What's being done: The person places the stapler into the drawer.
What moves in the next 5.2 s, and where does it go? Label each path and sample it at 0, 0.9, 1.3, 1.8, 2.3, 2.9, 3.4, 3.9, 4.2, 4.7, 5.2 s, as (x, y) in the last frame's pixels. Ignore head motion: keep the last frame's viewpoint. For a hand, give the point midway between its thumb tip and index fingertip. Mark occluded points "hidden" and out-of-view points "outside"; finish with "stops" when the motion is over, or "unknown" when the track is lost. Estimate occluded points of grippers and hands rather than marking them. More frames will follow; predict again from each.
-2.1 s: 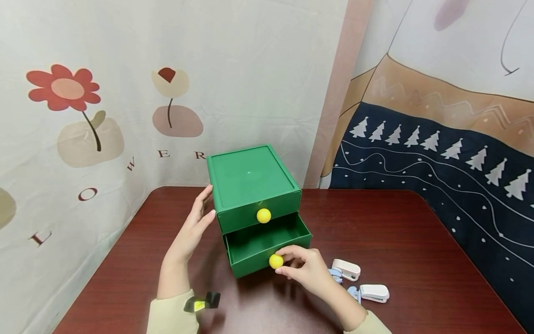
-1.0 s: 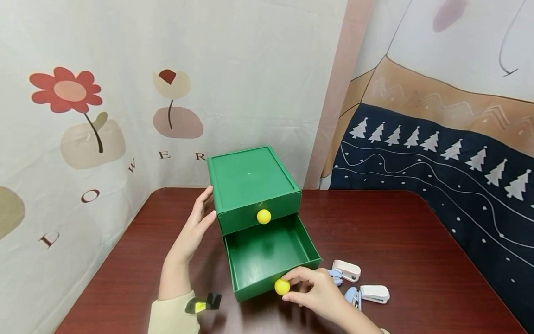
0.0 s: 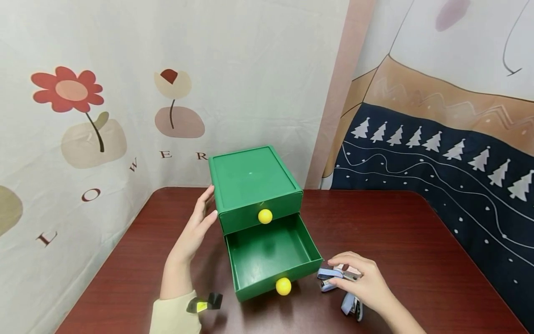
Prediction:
pale pink mini stapler: (349, 270) (349, 270) (348, 268) (348, 269) (350, 262) (340, 243) (314, 242) (294, 239) (291, 243) (292, 244) (296, 253)
right hand: (322, 275) (337, 268) (338, 269) (340, 271) (342, 264) (335, 246) (308, 244) (288, 241) (283, 245) (284, 247) (293, 239)

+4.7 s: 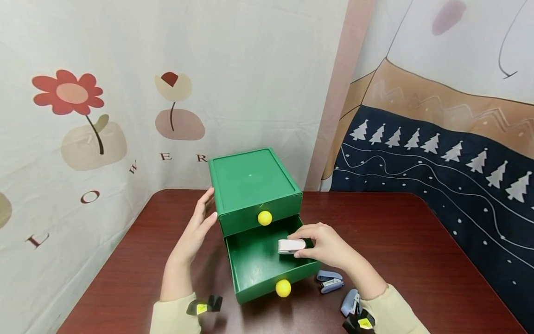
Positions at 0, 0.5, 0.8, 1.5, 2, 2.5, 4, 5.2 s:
light blue mini stapler: (330, 281) (330, 281) (330, 281) (330, 281) (330, 281) (331, 281) (332, 242) (275, 254)
right hand: (283, 249) (292, 240) (312, 243) (322, 268) (322, 278) (321, 281) (324, 245) (267, 255)

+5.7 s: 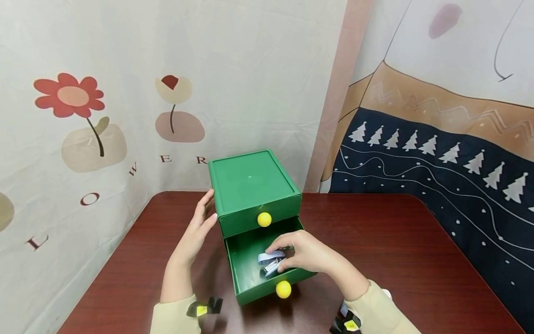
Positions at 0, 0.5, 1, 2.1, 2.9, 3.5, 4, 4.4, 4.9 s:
light blue mini stapler: (271, 262) (267, 272) stops
white mini stapler: (374, 299) (374, 299) (374, 299) (374, 299) (376, 296) (377, 297) (376, 292) (373, 279) (362, 264)
right hand: (264, 264) (269, 257) (295, 253) (340, 274) (358, 292) (362, 297) (361, 293) (358, 280) (347, 264)

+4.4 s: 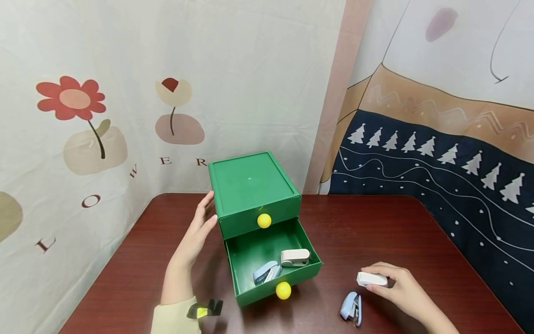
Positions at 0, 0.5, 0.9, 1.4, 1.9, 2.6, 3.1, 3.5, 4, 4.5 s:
white mini stapler: (372, 279) (361, 265) (344, 250) (319, 239) (299, 235) (290, 238) (288, 244) stops
right hand: (358, 280) (346, 264) (331, 251) (305, 241) (286, 237) (276, 238) (278, 240) (285, 239) (288, 267) (285, 292)

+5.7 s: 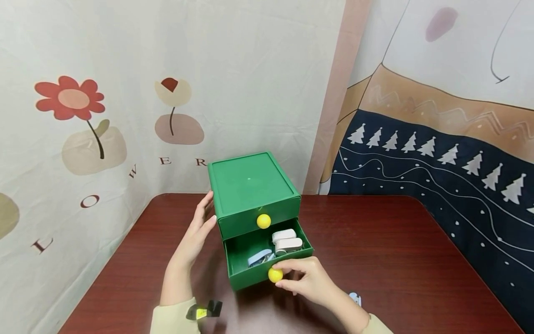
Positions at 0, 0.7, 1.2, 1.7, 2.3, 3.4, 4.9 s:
green drawer with yellow knob: (268, 258) (263, 245) (262, 239) stops
green drawer with yellow knob: hidden (262, 257) (262, 257) (262, 257) (262, 256) (264, 265) (271, 277)
right hand: (269, 279) (259, 249) (257, 243) (263, 249) (259, 258) (262, 276) (281, 301)

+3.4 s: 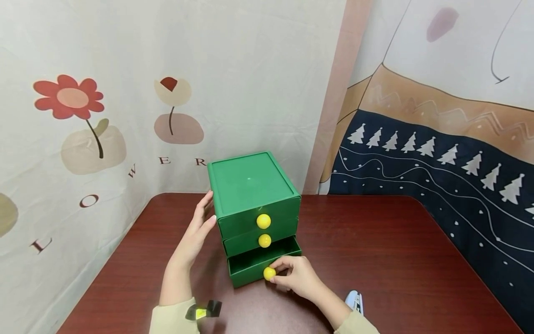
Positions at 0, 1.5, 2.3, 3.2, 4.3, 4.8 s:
green drawer with yellow knob: (264, 265) (271, 277) stops
light blue mini stapler: (355, 302) (355, 302) (355, 302) (355, 306) (348, 296) (332, 277)
right hand: (262, 276) (281, 300) (323, 291) (342, 305) (337, 297) (322, 279)

